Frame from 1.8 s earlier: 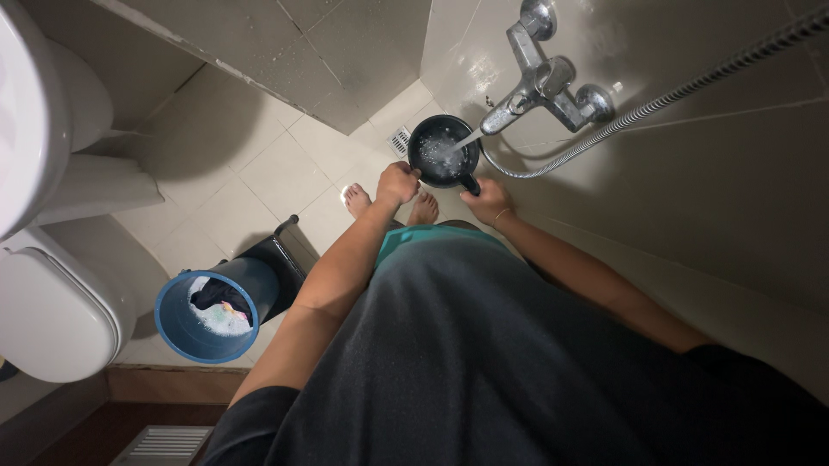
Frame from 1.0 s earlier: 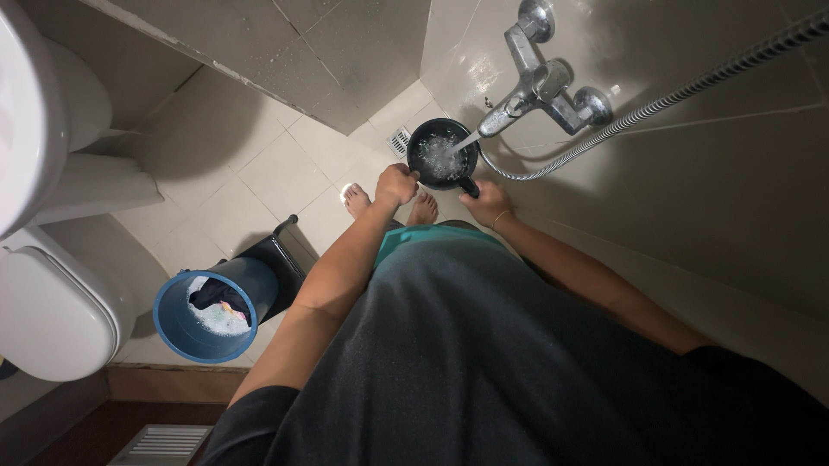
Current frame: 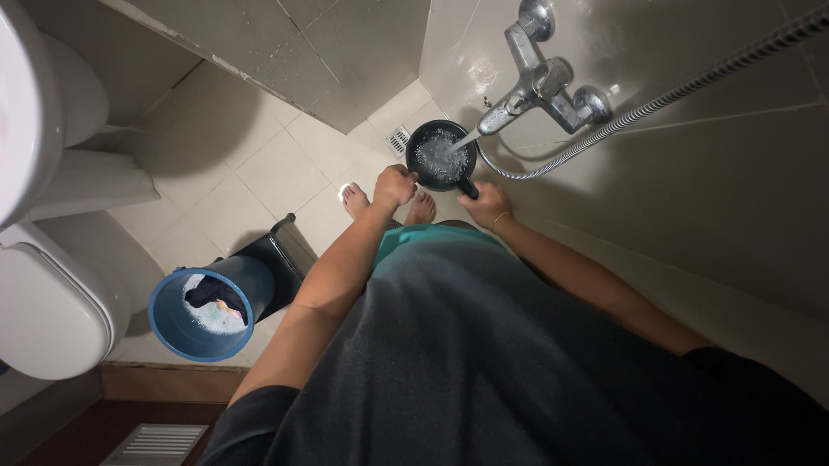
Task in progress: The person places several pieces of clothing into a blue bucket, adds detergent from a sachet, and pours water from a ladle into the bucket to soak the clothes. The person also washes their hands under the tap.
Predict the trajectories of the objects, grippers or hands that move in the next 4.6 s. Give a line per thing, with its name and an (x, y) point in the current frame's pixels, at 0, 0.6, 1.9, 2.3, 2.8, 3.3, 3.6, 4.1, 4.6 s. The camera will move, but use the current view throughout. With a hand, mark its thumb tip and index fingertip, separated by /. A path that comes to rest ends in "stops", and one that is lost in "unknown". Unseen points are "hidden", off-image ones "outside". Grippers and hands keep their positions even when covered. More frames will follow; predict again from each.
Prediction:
black plastic ladle: (440, 155) (445, 152) (444, 154) (446, 154) (452, 154) (453, 157) (453, 159) (441, 146) (316, 162)
chrome shower faucet lever: (538, 88) (538, 88) (538, 88) (538, 88) (538, 88) (539, 82) (540, 82) (518, 100) (518, 100)
left hand: (415, 174)/(411, 182) (417, 173)/(412, 180) (417, 174)/(411, 180) (420, 175)/(411, 178) (452, 131)/(453, 101) (509, 101)/(553, 78) (505, 106)/(549, 83) (407, 140)/(404, 104) (281, 189)/(275, 192)
right hand: (460, 198)/(471, 199) (463, 197)/(474, 199) (462, 198)/(476, 203) (465, 199)/(476, 203) (464, 196)/(476, 198) (465, 195)/(477, 198) (466, 193)/(477, 196) (457, 192)/(468, 190) (361, 192)/(370, 184)

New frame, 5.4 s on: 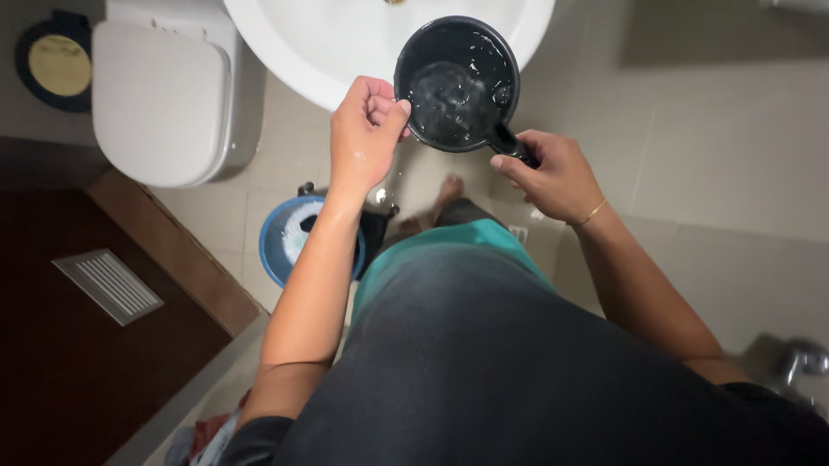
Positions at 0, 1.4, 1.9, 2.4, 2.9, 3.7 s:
black plastic ladle: (457, 85) outside outside stops
left hand: (406, 104)/(396, 100) outside outside/(365, 5) (391, 33)/(385, 25) (415, 77)/(420, 20) (449, 250)/(444, 232)
right hand: (496, 160)/(505, 162) (429, 8)/(449, 24) outside (424, 29)/outside (446, 90)/(448, 16) (545, 268)/(543, 248)

